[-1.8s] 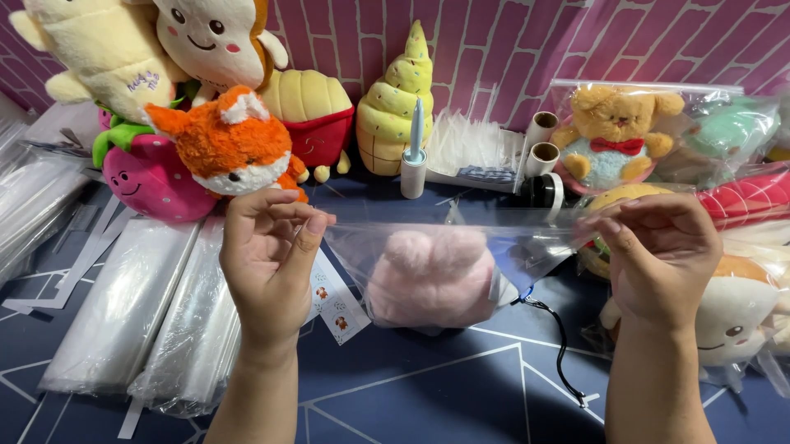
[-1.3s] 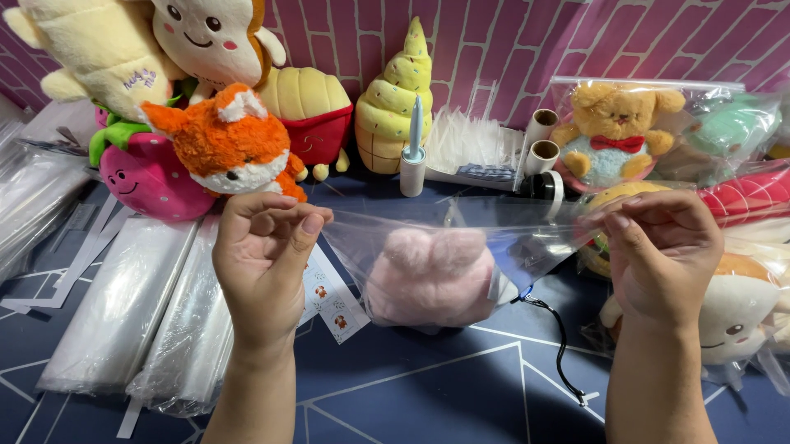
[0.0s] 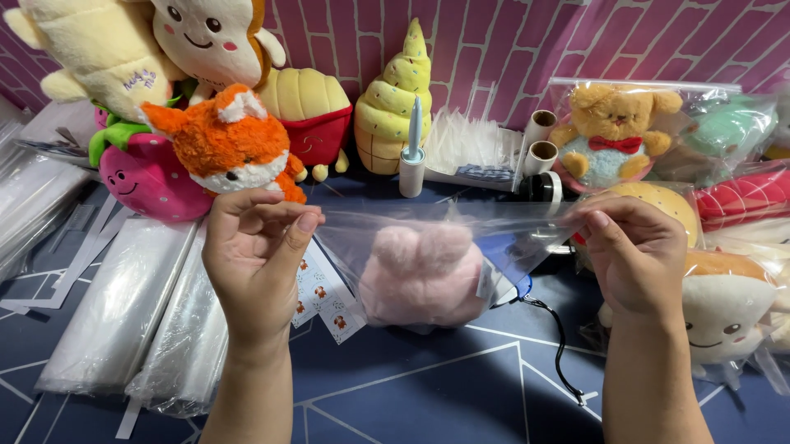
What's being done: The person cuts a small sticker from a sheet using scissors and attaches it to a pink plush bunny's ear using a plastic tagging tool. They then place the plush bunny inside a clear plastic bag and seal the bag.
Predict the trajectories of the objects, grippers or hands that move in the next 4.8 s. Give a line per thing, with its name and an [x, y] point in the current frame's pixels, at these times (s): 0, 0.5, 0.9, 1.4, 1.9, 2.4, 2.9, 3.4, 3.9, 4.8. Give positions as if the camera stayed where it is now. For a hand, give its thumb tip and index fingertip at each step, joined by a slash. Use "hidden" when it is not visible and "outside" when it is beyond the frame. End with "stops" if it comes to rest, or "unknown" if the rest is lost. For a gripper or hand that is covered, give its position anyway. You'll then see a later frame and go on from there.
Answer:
clear plastic bag: [434, 255] [430, 255] [430, 258] [434, 258] [439, 261] [441, 266] [444, 267] [445, 275] [443, 279] [444, 289]
pink plush bunny: [421, 277] [418, 277] [418, 279] [422, 281] [428, 283] [428, 289] [430, 290] [434, 293] [431, 300] [432, 304]
left hand: [311, 216]/[276, 200] [299, 211]/[276, 202] [297, 208]/[282, 209] [289, 220]/[322, 222] [316, 225]/[322, 215] [316, 223]/[314, 208] [317, 237]/[315, 205] [325, 254]/[327, 213] [325, 259]/[310, 211] [311, 259]/[329, 222]
right hand: [591, 215]/[579, 218] [591, 216]/[580, 218] [587, 218]/[589, 215] [588, 222]/[584, 224] [599, 225]/[601, 219] [594, 224]/[623, 211] [607, 234]/[581, 230] [572, 251]/[571, 230] [579, 259]/[572, 237] [583, 248]/[573, 239]

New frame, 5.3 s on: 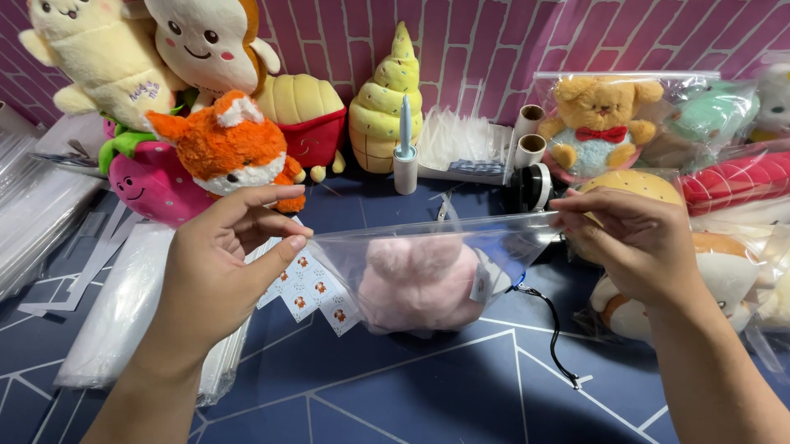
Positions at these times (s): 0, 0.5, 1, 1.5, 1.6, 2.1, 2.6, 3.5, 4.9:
clear plastic bag: [428, 268] [427, 266] [428, 274] [429, 280] [428, 280] [427, 262] [428, 282] [429, 285] [429, 268]
left hand: [304, 240]/[298, 194] [306, 236]/[303, 194] [302, 240]/[319, 193] [324, 263]/[333, 222] [326, 255]/[330, 222] [320, 232]/[315, 196] [315, 258]/[341, 212] [320, 267]/[335, 240] [321, 253]/[313, 225]
right hand: [568, 218]/[556, 206] [569, 213]/[574, 206] [578, 224]/[539, 221] [551, 245]/[532, 234] [552, 240]/[533, 232] [551, 212]/[535, 197] [551, 223]/[540, 227] [554, 241]/[548, 237] [566, 233]/[560, 219]

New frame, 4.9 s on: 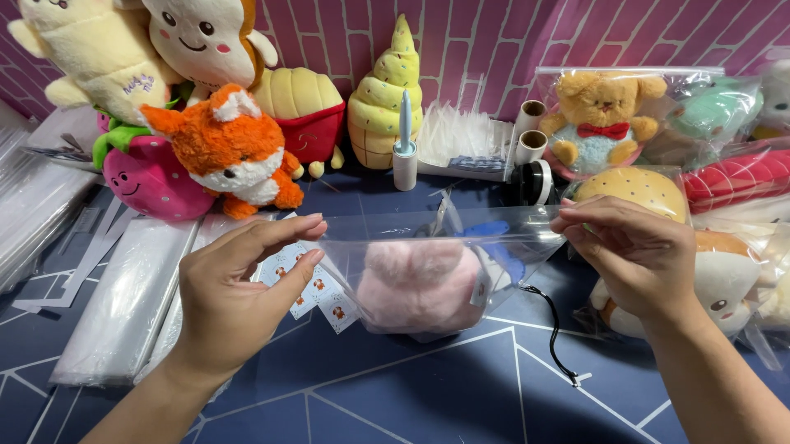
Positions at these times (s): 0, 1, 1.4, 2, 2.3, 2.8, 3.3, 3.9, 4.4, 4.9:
pink plush bunny: [418, 287] [417, 287] [419, 282] [424, 279] [422, 275] [422, 272] [423, 273] [425, 271] [423, 276] [421, 283]
left hand: [321, 251]/[313, 222] [324, 239]/[342, 220] [305, 225]/[305, 207] [305, 222]/[282, 186] [305, 216]/[286, 197] [311, 210]/[311, 202] [317, 212]/[318, 205] [310, 207]/[275, 185] [300, 215]/[327, 199] [314, 235]/[328, 211]
right hand: [569, 231]/[563, 216] [561, 235]/[557, 232] [569, 218]/[561, 201] [585, 206]/[601, 199] [582, 203]/[594, 190] [580, 193]/[595, 186] [586, 184]/[559, 157] [576, 196]/[597, 175] [582, 206]/[548, 195] [557, 221]/[545, 200]

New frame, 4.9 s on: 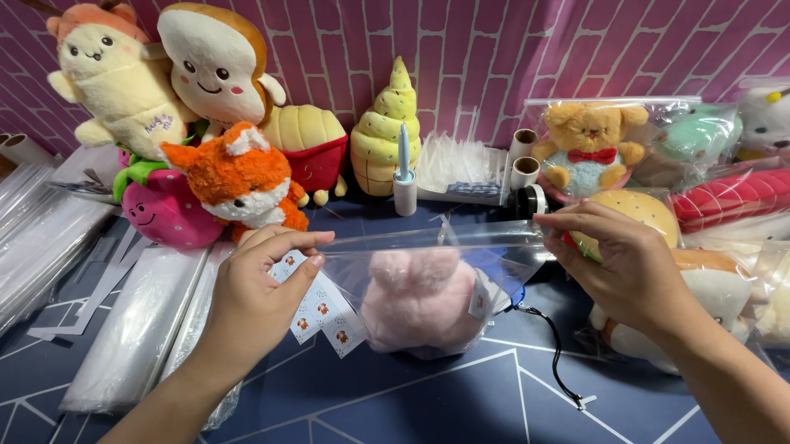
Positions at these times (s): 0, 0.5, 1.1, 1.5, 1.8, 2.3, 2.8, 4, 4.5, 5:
clear plastic bag: [428, 285] [429, 290] [431, 290] [430, 287] [430, 288] [431, 300] [430, 304] stops
left hand: [318, 257]/[332, 235] [315, 260]/[328, 250] [315, 257]/[328, 254] [317, 254]/[311, 237] [307, 258]/[325, 254] [329, 278]/[343, 268] [332, 285]/[342, 277] [302, 273]/[325, 289] [327, 299]/[328, 295] [322, 281]/[326, 279]
right hand: [548, 240]/[536, 221] [547, 246]/[536, 233] [556, 241]/[545, 225] [564, 239]/[557, 226] [560, 237]/[539, 236] [548, 264]/[524, 254] [543, 272]/[530, 260] [536, 267]/[520, 260] [538, 268]/[522, 263] [546, 265]/[534, 261]

